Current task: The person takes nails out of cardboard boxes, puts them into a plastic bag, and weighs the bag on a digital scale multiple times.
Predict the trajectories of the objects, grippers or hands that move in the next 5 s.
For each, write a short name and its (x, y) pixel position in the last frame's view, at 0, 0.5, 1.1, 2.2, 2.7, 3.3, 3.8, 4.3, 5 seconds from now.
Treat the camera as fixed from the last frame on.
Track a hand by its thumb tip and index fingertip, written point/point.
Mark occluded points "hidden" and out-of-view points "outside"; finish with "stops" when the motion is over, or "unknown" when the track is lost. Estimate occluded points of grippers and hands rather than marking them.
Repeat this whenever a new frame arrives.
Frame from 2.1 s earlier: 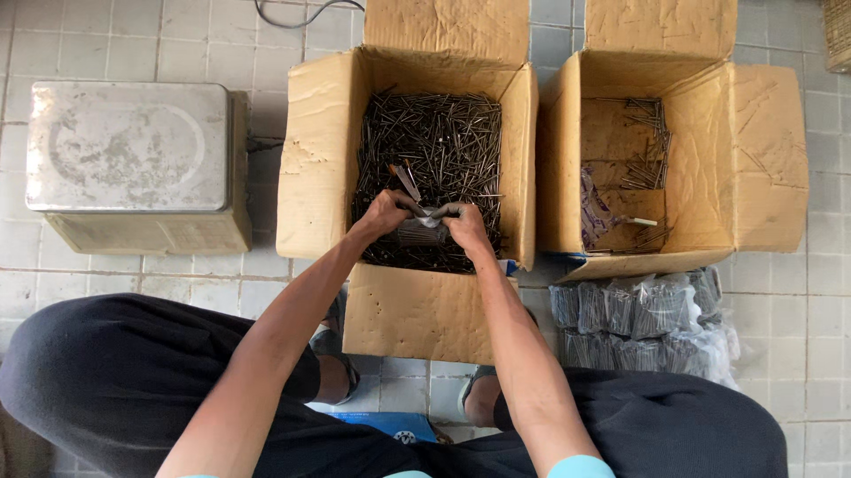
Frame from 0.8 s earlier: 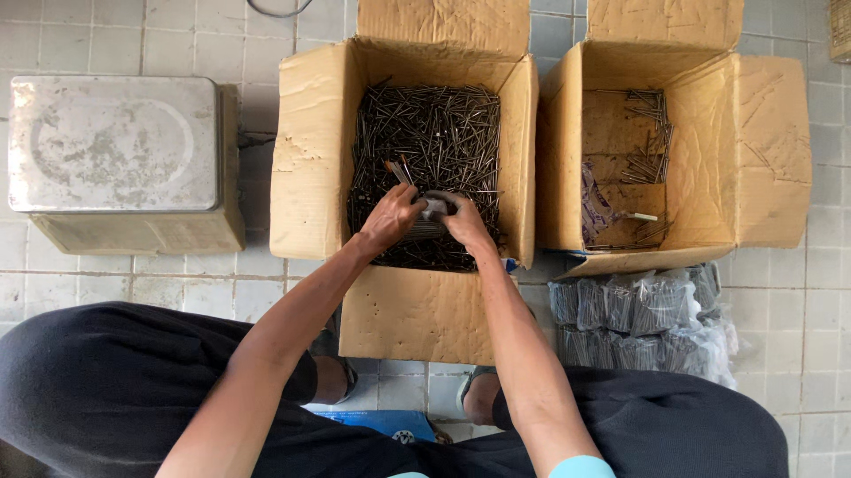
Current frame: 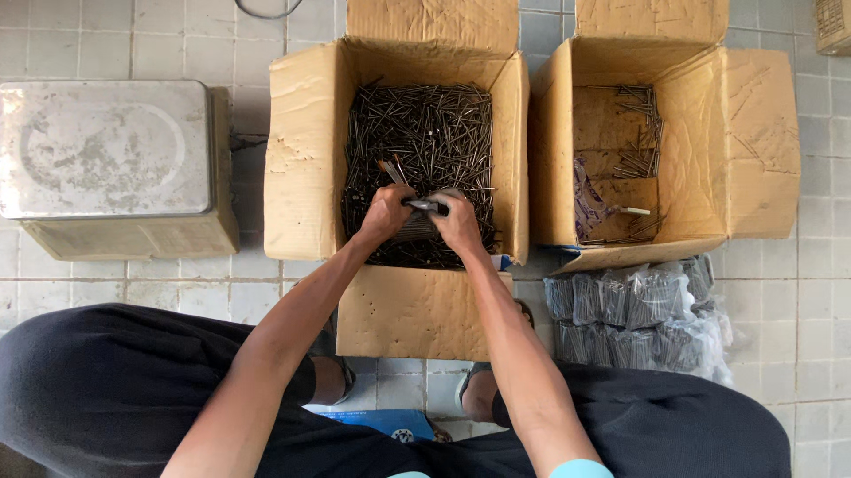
metal stapler with orange tip: (392, 174) (392, 174) (392, 174) (392, 174) (392, 174) (392, 174) (391, 173) (395, 171) (438, 211)
left hand: (412, 207)/(418, 194) (412, 203)/(414, 198) (413, 208)/(416, 202) (401, 225)/(414, 208) (407, 216)/(422, 212) (408, 217)/(418, 204) (415, 220)/(417, 214) (416, 222)/(418, 215) (416, 216)/(420, 207)
right hand: (429, 210)/(426, 200) (431, 210)/(427, 200) (430, 207)/(425, 201) (426, 217)/(424, 205) (437, 225)/(428, 208) (429, 218)/(422, 209) (398, 195)/(402, 163) (389, 179)/(403, 171) (439, 217)/(444, 205)

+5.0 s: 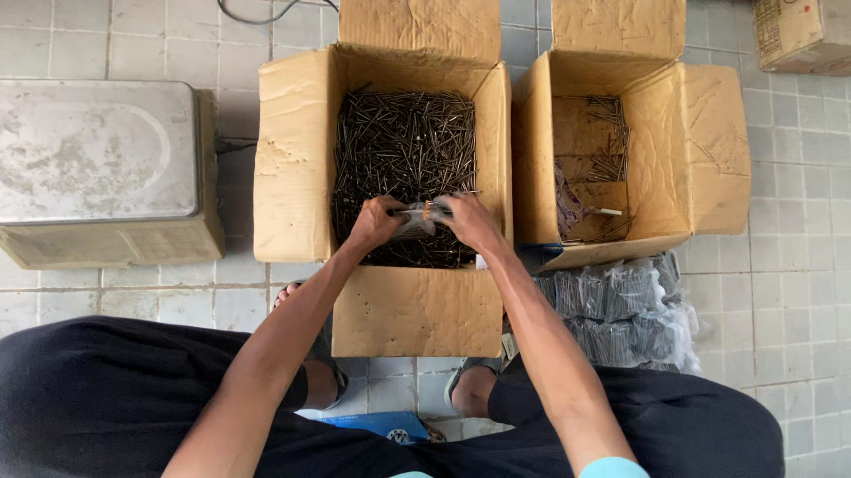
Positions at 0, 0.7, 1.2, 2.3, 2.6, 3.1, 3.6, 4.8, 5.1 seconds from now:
clear plastic bag filled with nails: (416, 222) (413, 224) (414, 227) (411, 226) (403, 229) (400, 226) (402, 227) (395, 233) (394, 231)
left hand: (406, 217)/(409, 208) (408, 219)/(414, 216) (408, 222)/(415, 207) (402, 218)/(403, 210) (401, 220)/(403, 212) (414, 235)/(404, 204) (412, 233)/(408, 216) (402, 246)/(394, 213) (400, 238)/(394, 222)
right hand: (431, 216)/(434, 204) (430, 221)/(422, 209) (426, 214)/(424, 213) (421, 224)/(417, 209) (425, 233)/(417, 219) (417, 224)/(413, 218) (424, 226)/(419, 225) (406, 226)/(407, 223) (408, 231)/(406, 230)

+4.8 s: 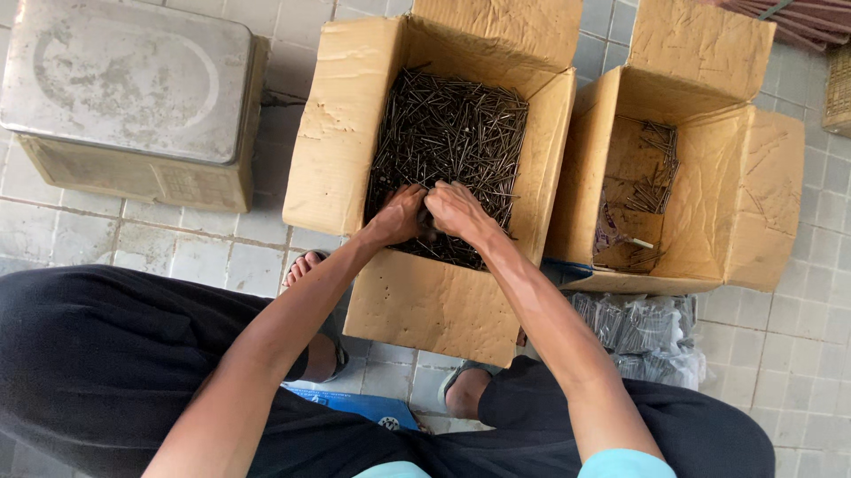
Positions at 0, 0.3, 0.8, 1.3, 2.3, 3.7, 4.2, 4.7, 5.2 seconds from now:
clear plastic bag filled with nails: (425, 220) (428, 217) (431, 217) (448, 216) (455, 218) (788, 296) outside outside (760, 476)
metal stapler with orange tip: hidden hidden hidden (466, 164) (447, 176) stops
left hand: (431, 235)/(429, 199) (430, 226)/(427, 209) (429, 226)/(430, 207) (432, 220)/(433, 205) (438, 221)/(452, 207) (789, 249)/(759, 223) outside/(785, 373) outside/(707, 442) (691, 430)/(717, 437)
right hand: (439, 215)/(440, 212) (440, 220)/(438, 219) (442, 221)/(438, 217) (463, 171)/(473, 156) (470, 222)/(459, 200) (685, 295)/(702, 262) (776, 430)/(800, 411) (665, 477)/(693, 468) (677, 442)/(707, 442)

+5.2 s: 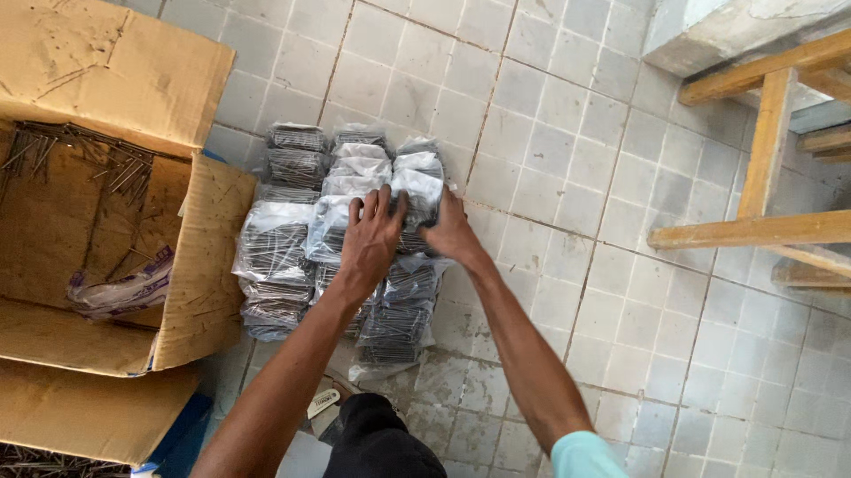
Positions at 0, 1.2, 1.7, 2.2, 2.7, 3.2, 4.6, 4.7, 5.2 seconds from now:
purple printed plastic packet: (122, 288) (122, 288) (122, 288) (122, 288) (122, 288) (122, 288) (81, 322) (71, 325) (13, 371)
left hand: (393, 226)/(404, 195) outside outside outside outside outside (64, 320)/(83, 322) (46, 338)/(61, 338) (46, 347)/(42, 341)
right hand: (416, 230)/(428, 180) (69, 460)/(31, 434) outside outside outside outside (87, 322)/(102, 324) (103, 316)/(115, 314) (40, 352)/(30, 337)

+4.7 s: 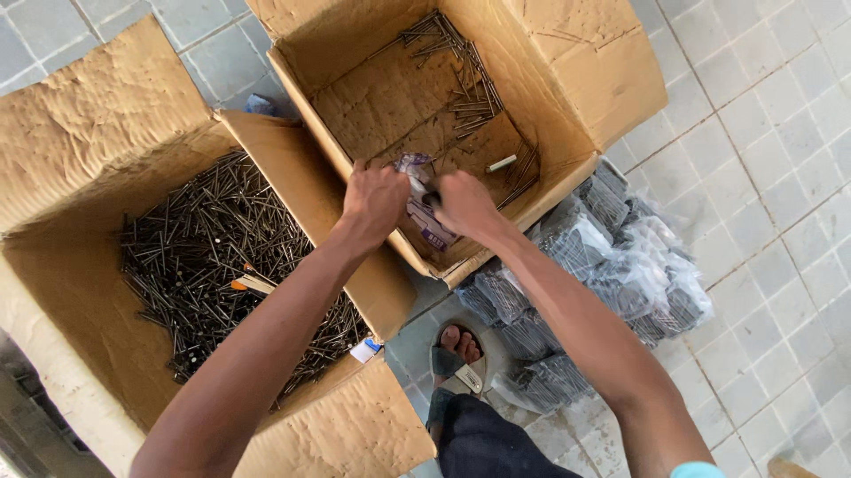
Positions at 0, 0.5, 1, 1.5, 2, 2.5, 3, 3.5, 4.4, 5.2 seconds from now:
empty clear plastic bag: hidden (431, 198) (436, 199) (445, 208) (444, 205) (484, 183) (459, 197) (445, 185) (447, 148) (412, 208)
purple printed plastic packet: (424, 203) (425, 218) (431, 221) (437, 219) (442, 229) (425, 236) (421, 231) stops
left hand: (394, 196)/(394, 202) (413, 209)/(414, 203) (425, 221)/(424, 216) (430, 220)/(418, 199) (442, 222)/(430, 206) (419, 216)/(424, 176) (457, 165)/(452, 153) (429, 152)/(418, 160) (385, 106)/(387, 115) (390, 154)/(384, 149)
right hand: (433, 210)/(437, 214) (448, 222)/(442, 204) (443, 204)/(445, 198) (472, 197)/(468, 197) (471, 205)/(463, 199) (554, 153)/(547, 152) (523, 140)/(519, 141) (503, 170)/(492, 150) (519, 152)/(519, 147) (459, 197)/(459, 181)

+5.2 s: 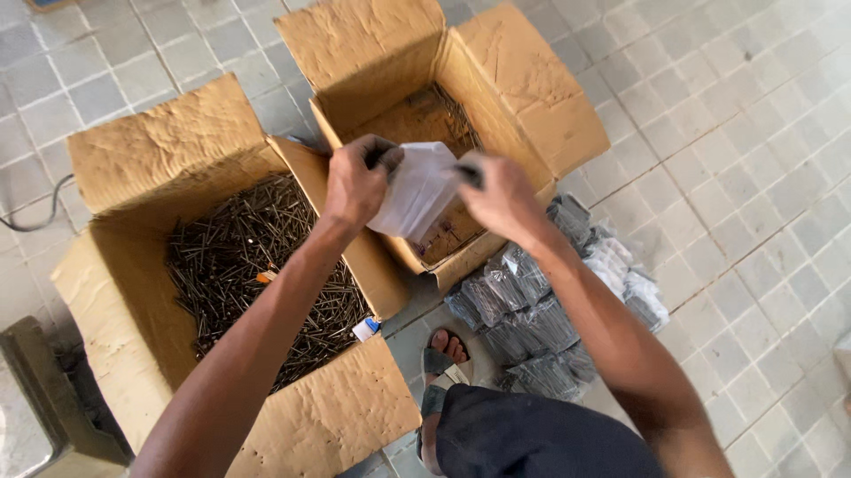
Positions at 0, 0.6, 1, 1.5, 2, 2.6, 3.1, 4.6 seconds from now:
empty clear plastic bag: (416, 190) (320, 295) (204, 381) (154, 421) (142, 403) (186, 374) (197, 364) (230, 371)
left hand: (402, 154)/(398, 152) (319, 254)/(319, 243) (171, 361)/(162, 327) (169, 395)/(158, 369) (161, 384)/(161, 372) (148, 380)/(149, 361) (153, 366)/(147, 354) (218, 387)/(181, 365)
right hand: (448, 177)/(449, 168) (312, 240)/(322, 254) (159, 349)/(171, 335) (152, 379)/(155, 378) (141, 406)/(106, 356) (205, 357)/(192, 340) (243, 344)/(235, 327) (254, 370)/(259, 354)

